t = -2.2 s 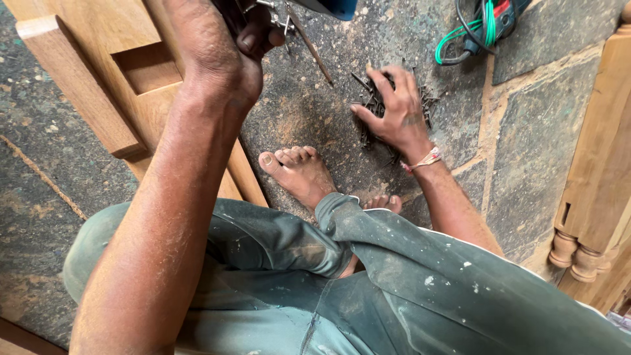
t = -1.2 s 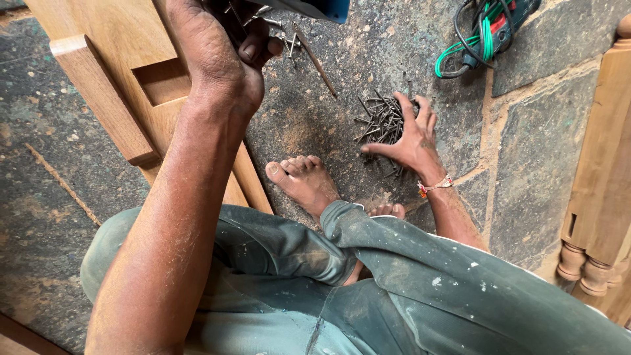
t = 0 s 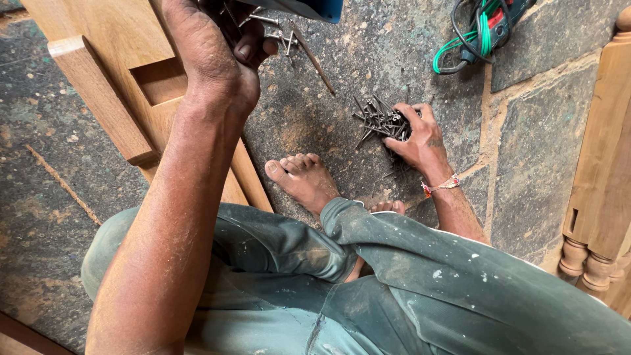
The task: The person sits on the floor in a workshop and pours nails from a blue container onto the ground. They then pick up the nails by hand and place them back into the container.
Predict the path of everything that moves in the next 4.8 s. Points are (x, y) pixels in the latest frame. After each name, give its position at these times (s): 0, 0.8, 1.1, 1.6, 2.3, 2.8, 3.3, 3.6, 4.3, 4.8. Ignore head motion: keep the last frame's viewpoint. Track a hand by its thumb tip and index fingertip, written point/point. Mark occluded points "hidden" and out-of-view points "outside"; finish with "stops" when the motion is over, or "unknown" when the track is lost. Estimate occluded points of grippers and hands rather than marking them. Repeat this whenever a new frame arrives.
blue container: (301, 8) (318, 20) (324, 19) (327, 20) (321, 13) (347, 28) (348, 41) (347, 47) (342, 50) (344, 53)
single long nail: hidden hidden hidden (413, 122) (402, 119) (442, 77) hidden hidden hidden hidden
large handful of nails: (388, 121) (391, 129) (391, 129) (391, 129) (391, 129) (391, 129) (391, 129) (404, 127) (419, 130) (473, 132)
few long nails: (232, 15) hidden hidden hidden hidden (293, 61) (293, 67) (289, 68) stops
left hand: outside outside/(229, 16) outside/(228, 18) outside/(230, 18) outside/(230, 10) (278, 6)/(308, 21) (279, 18)/(310, 36) (276, 21)/(305, 42) (271, 25)/(306, 48) (275, 30)/(305, 47)
right hand: (390, 141)/(396, 107) (383, 136)/(382, 125) (380, 130)/(379, 130) (418, 125)/(407, 115) (410, 115)/(411, 103) (448, 79)/(463, 65) (393, 144)/(426, 94) (383, 149)/(404, 109) (406, 135)/(417, 117) (444, 136)/(464, 119)

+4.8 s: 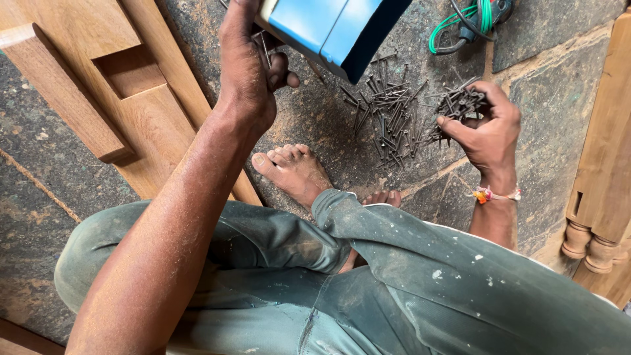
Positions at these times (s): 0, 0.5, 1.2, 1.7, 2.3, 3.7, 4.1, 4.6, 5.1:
blue container: (325, 25) (339, 29) (347, 41) (355, 37) (315, 24) outside outside hidden hidden
few long nails: (264, 49) (283, 64) (296, 73) (306, 81) (280, 61) hidden hidden hidden hidden
left hand: outside/(283, 20) (278, 11)/(298, 21) (319, 35)/(321, 61) (298, 18)/(329, 44) outside/(300, 33) outside outside outside outside
right hand: (440, 117)/(462, 98) (432, 115)/(452, 86) (403, 90)/(420, 51) (496, 72)/(506, 62) (412, 108)/(408, 104) (323, 49)/(317, 26) outside outside outside

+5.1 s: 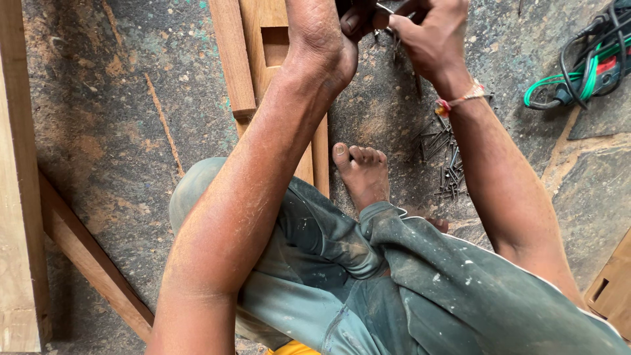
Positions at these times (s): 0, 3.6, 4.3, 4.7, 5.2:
blue container: hidden hidden (444, 54) (445, 14) (459, 27)
few long nails: hidden hidden (387, 74) (386, 26) (395, 30)
left hand: outside outside/(342, 14) (394, 11)/(408, 46) outside/(406, 7) outside/(419, 10)
right hand: (397, 15)/(400, 16) (413, 158)/(420, 154) (569, 80)/(586, 85) (501, 34)/(506, 21) (486, 91)/(488, 81)

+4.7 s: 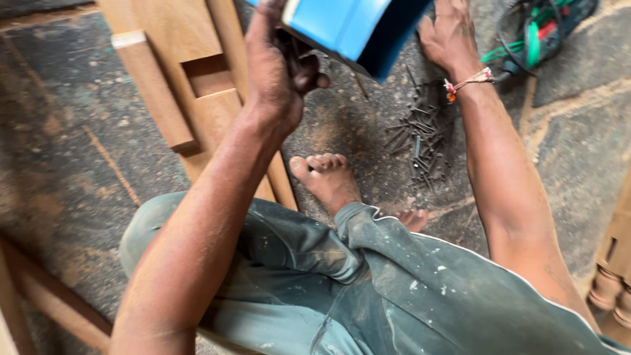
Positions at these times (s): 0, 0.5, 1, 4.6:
blue container: (345, 27) (357, 36) (344, 35) (340, 70)
handful of nails: (418, 133) (418, 133) (418, 133) (416, 152)
few long nails: (295, 47) (301, 50) (288, 43) (282, 69)
left hand: outside/(311, 26) outside/(321, 28) outside/(304, 19) (258, 34)/(278, 52)
right hand: (431, 22)/(433, 9) (428, 79)/(428, 69) (433, 88)/(435, 91) (414, 157)/(420, 147)

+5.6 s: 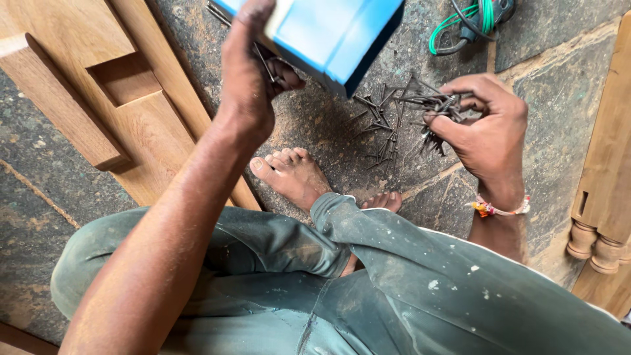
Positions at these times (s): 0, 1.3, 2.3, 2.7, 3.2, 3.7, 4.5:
blue container: (315, 35) (276, 4) outside outside outside outside outside
few long nails: (265, 63) hidden (227, 11) (231, 12) hidden hidden hidden
left hand: outside/(283, 20) outside/(245, 1) outside outside outside outside outside
right hand: (435, 114)/(445, 96) (366, 65)/(377, 48) (365, 49)/(371, 60) (375, 34)/(379, 47) (386, 39)/(393, 44) (394, 94)/(400, 92) (396, 105)/(403, 109)

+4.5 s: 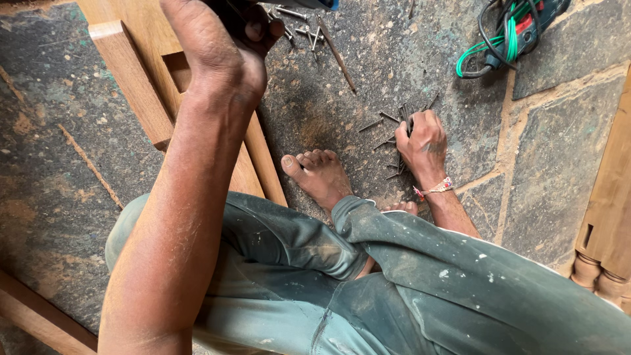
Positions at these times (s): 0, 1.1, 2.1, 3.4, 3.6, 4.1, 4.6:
blue container: (311, 4) (290, 0) (326, 29) (310, 16) outside outside (340, 31)
few long nails: hidden hidden (286, 60) (279, 61) (277, 58) (281, 60) (301, 78)
left hand: outside/(228, 5) outside (261, 3)/(297, 21) outside/(292, 10) outside/(290, 8) outside/(287, 9) (302, 11)/(321, 38)
right hand: (405, 124)/(412, 128) (413, 116)/(413, 124) (393, 110)/(397, 111) (383, 145)/(384, 137) (386, 143)/(391, 136) (399, 133)/(400, 135) (424, 63)/(423, 58)

